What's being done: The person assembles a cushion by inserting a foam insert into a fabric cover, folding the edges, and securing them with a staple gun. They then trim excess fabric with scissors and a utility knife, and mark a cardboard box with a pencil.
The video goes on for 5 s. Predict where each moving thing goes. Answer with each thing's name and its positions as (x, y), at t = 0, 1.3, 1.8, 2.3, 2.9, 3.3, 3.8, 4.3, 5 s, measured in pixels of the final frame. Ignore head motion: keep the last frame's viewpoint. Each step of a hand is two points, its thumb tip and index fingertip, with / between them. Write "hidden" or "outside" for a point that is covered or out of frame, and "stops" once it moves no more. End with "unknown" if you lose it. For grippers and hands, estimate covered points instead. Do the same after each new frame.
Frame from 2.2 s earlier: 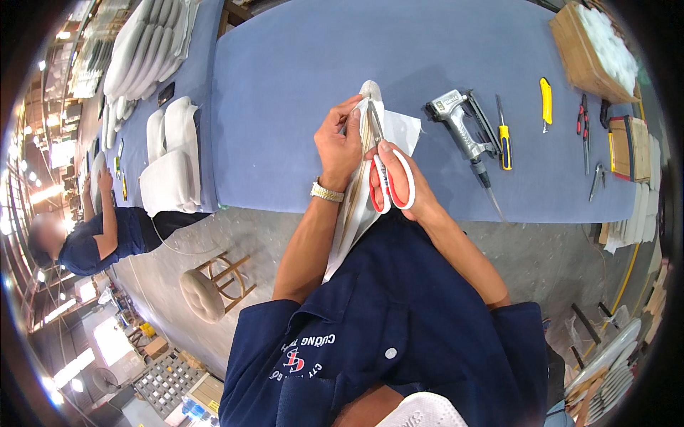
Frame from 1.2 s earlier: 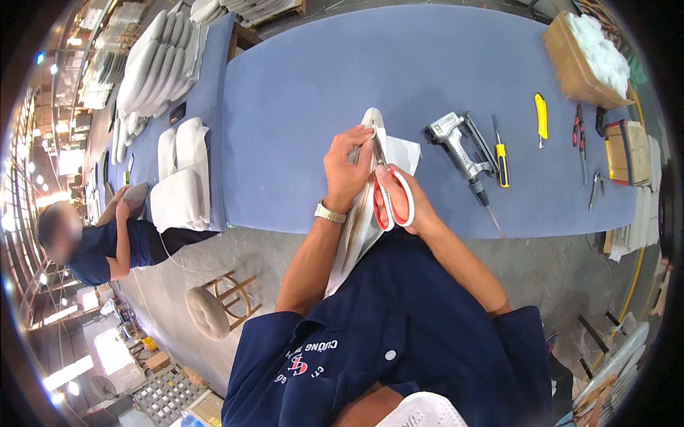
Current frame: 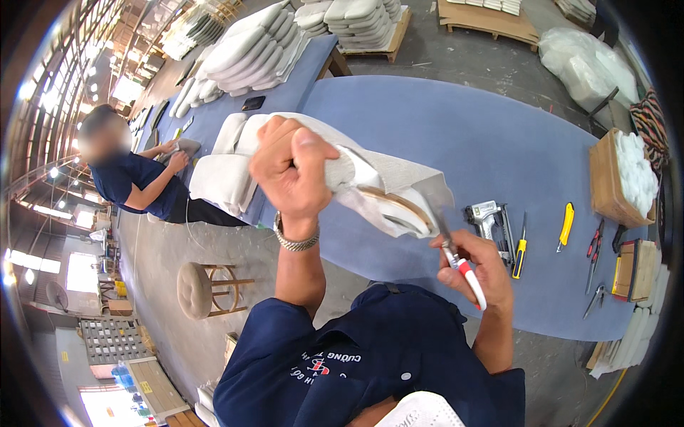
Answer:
red and white scissors: (454, 259) (403, 230) (393, 226) (379, 229) (379, 230) (380, 230) (377, 229) (378, 228) (381, 225)
left hand: (313, 132)/(333, 154) (343, 163)/(337, 108) (329, 176)/(333, 128) (318, 192)/(325, 151) (322, 192)/(330, 149) (329, 193)/(333, 149) (327, 191)/(332, 147) (327, 192)/(334, 147) (328, 183)/(335, 140)
right hand: (434, 278)/(435, 248) (387, 241)/(400, 219) (376, 235)/(389, 212) (363, 242)/(376, 218) (358, 248)/(372, 222) (361, 247)/(372, 219) (356, 247)/(372, 218) (353, 242)/(374, 216) (358, 240)/(378, 210)

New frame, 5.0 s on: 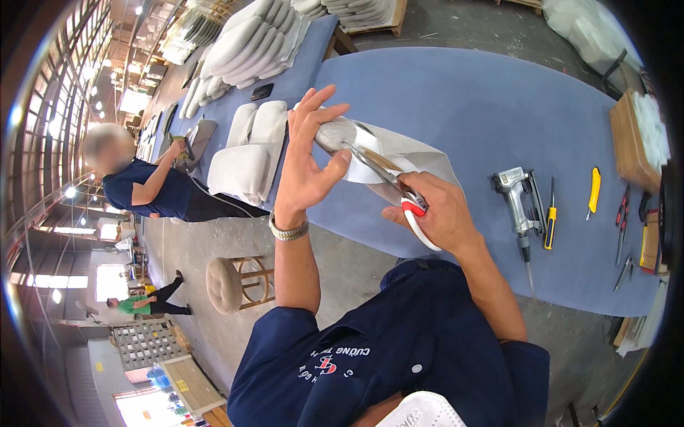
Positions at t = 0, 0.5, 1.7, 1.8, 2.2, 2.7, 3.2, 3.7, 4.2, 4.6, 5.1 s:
grey fabric-covered cushion: (378, 154) (381, 154) (452, 180) (455, 183) (433, 193) (416, 203) (366, 214) (340, 242) (325, 246) (342, 226) (422, 185)
red and white scissors: (406, 197) (407, 196) (572, 225) stops
left hand: (345, 158)/(347, 111) (348, 160)/(352, 114) (425, 88)/(421, 96) (431, 96)/(427, 102) (388, 117)/(390, 120) (352, 135)/(360, 135) (304, 187)/(316, 181) (300, 236)/(312, 226) (297, 245)/(309, 239) (301, 206)/(315, 201) (371, 141)/(379, 141)
right hand: (384, 216)/(402, 182) (384, 217)/(401, 185) (564, 229)/(574, 226) (561, 227)/(569, 225) (426, 269)/(425, 254) (409, 280)/(416, 268) (384, 294)/(398, 285) (374, 327)/(389, 319) (374, 328)/(387, 315) (396, 316)/(411, 313) (526, 240)/(527, 234)

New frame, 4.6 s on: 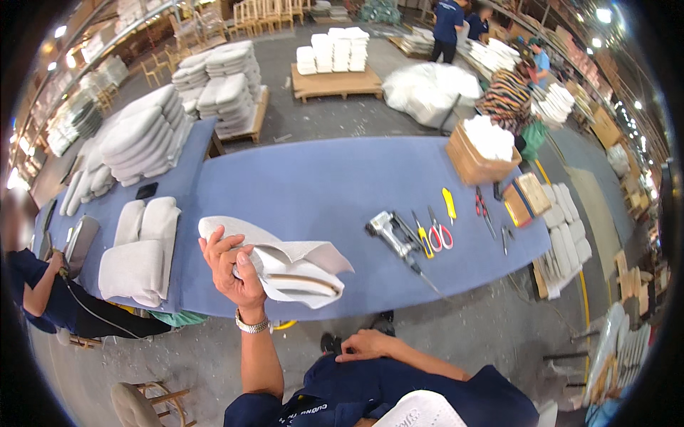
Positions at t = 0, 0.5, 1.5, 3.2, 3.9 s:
grey fabric-covered cushion: (278, 265) (329, 219) (309, 246) (291, 270) (291, 268)
left hand: (242, 253)/(249, 251) (293, 190)/(293, 195) (281, 236)/(286, 242) (271, 278)/(286, 286) (268, 275)/(279, 280)
right hand: (338, 363)/(348, 358) (410, 256)/(409, 254) (390, 296)/(391, 291) unknown

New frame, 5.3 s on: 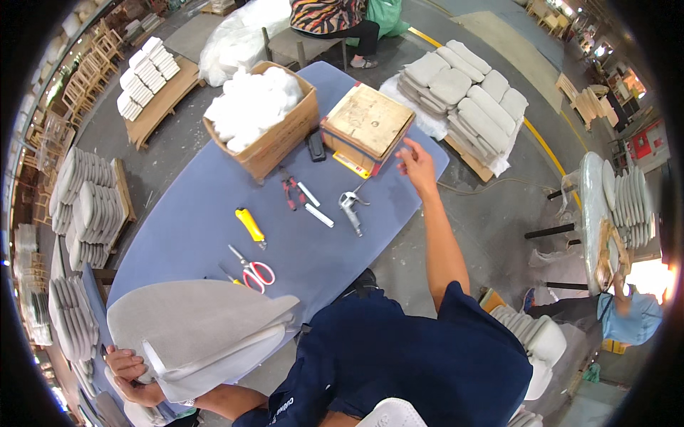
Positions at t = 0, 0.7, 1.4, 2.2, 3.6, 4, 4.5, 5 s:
grey fabric-covered cushion: (195, 333) (262, 218) (280, 215) (281, 257) (278, 313) (279, 288) (287, 258) (286, 270)
hinged tan box lid: (369, 121) (367, 99) (366, 113) (370, 106) (377, 103) (373, 123) stops
yellow pencil: hidden hidden hidden hidden hidden (437, 83) (381, 112) (366, 96)
left hand: (119, 374)/(136, 366) (221, 217)/(246, 229) (203, 223)/(228, 234) (277, 316)/(292, 306) (259, 405)/(268, 385) (247, 365)/(262, 351) (244, 306)/(270, 294) (256, 339)/(272, 322)
right hand: (404, 152)/(406, 144) (402, 98)/(397, 99) (375, 105)/(370, 98) (364, 112)/(357, 104) (392, 98)/(386, 91) (444, 68)/(447, 70) (376, 100)/(379, 97) (354, 94)/(353, 103)

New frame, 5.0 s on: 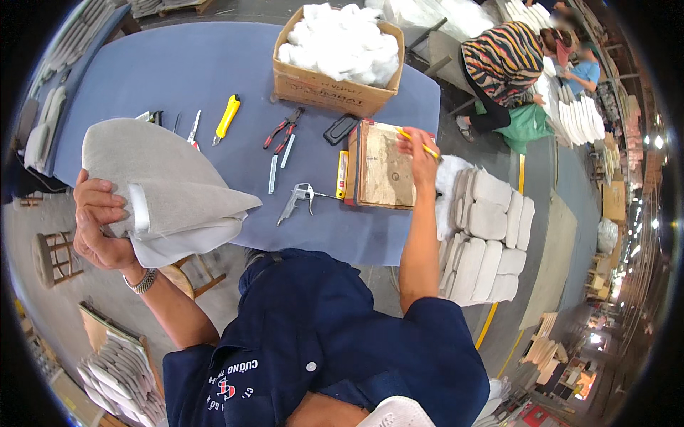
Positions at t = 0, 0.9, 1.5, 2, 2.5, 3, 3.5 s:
grey fabric-covered cushion: (162, 190) (165, 180) (159, 183) (142, 182) (164, 189) stops
left hand: (87, 216)/(115, 214) (84, 202)/(115, 201) (86, 194)/(119, 194) (90, 188)/(126, 195) (85, 215)/(111, 213) (83, 215)/(109, 212) (81, 212)/(105, 209)
right hand: (413, 131)/(403, 135) (392, 125)/(395, 132) (390, 123)/(393, 127) (398, 122)/(395, 127) (388, 122)/(392, 129) stops

